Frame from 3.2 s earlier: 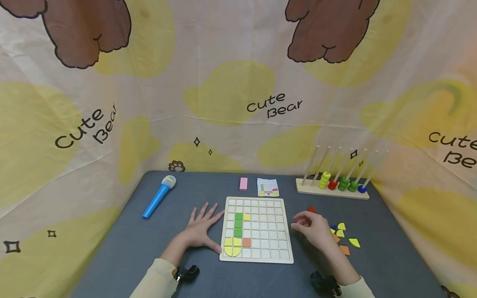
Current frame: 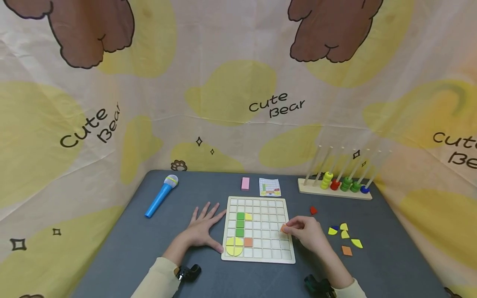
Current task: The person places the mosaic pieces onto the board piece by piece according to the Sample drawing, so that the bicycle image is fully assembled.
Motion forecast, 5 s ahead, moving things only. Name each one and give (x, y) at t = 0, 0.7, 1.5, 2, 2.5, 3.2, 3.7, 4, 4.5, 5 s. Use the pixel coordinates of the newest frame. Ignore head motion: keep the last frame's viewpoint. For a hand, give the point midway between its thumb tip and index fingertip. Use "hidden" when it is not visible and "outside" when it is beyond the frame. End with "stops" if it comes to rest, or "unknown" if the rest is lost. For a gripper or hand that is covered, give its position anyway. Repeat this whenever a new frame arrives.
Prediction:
orange square tile: (285, 229) (264, 239) (257, 243) stops
right hand: (282, 229) (260, 238) (254, 243) (266, 238) (287, 233) (312, 234) (333, 241) (337, 244) (340, 251) (341, 247)

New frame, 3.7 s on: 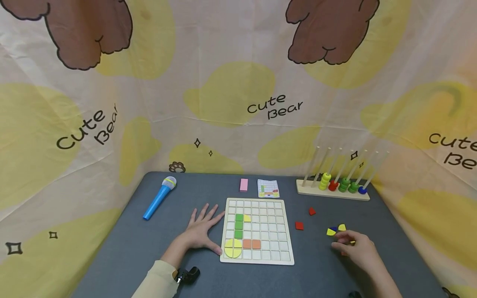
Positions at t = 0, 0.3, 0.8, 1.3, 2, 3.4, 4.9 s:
orange square tile: hidden hidden (347, 250) (344, 244) (306, 234) (266, 243) (266, 245)
right hand: (331, 242) (336, 245) (339, 252) (339, 248) (303, 235) (263, 242) (293, 211)

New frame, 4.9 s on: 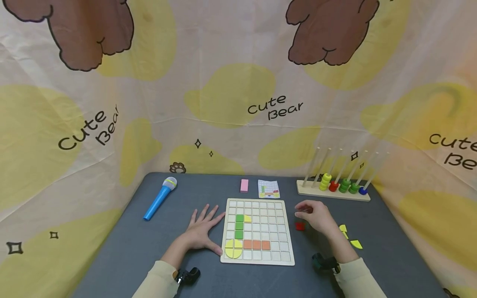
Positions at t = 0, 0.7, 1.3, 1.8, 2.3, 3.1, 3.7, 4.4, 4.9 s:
red quarter-circle tile: (313, 212) (313, 212) (313, 212) (307, 212) (294, 215) (275, 234) stops
right hand: (294, 212) (309, 208) (311, 214) (304, 215) (290, 216) (273, 233) (274, 235) (292, 224) (296, 226)

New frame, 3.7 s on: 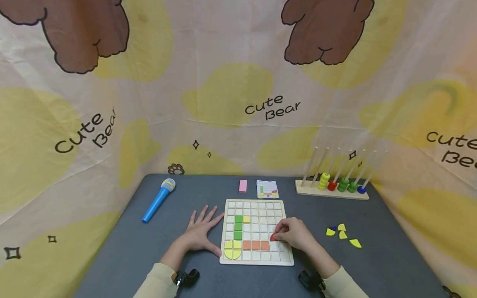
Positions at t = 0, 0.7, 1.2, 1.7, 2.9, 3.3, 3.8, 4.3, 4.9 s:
red square tile: hidden hidden (300, 225) (300, 223) (283, 237) stops
right hand: (272, 235) (291, 223) (295, 226) (296, 226) (279, 235) (280, 234) (296, 226) (316, 230) (326, 233)

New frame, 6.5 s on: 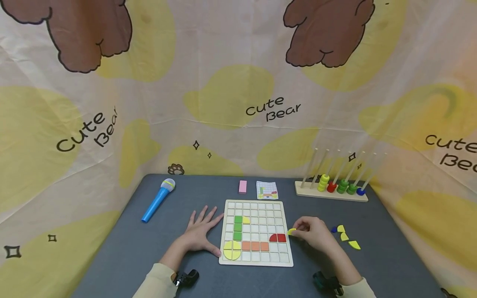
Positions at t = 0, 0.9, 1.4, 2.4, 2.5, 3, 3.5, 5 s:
yellow quarter-circle tile: (291, 232) (274, 245) stops
yellow quarter-circle tile: (341, 228) (341, 228) (341, 228) hidden hidden (342, 229) (344, 228) (286, 240)
right hand: (290, 232) (273, 245) (273, 246) (319, 224) (323, 225) (335, 227) (339, 229) (284, 242)

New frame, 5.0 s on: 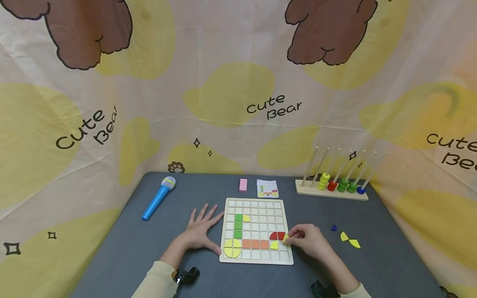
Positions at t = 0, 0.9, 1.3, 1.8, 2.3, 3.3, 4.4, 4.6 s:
yellow quarter-circle tile: hidden hidden hidden hidden (355, 242) (339, 231) (293, 243) (287, 250)
right hand: (284, 240) (287, 243) (313, 233) (338, 235) (349, 243) (332, 233) (291, 243) (286, 248)

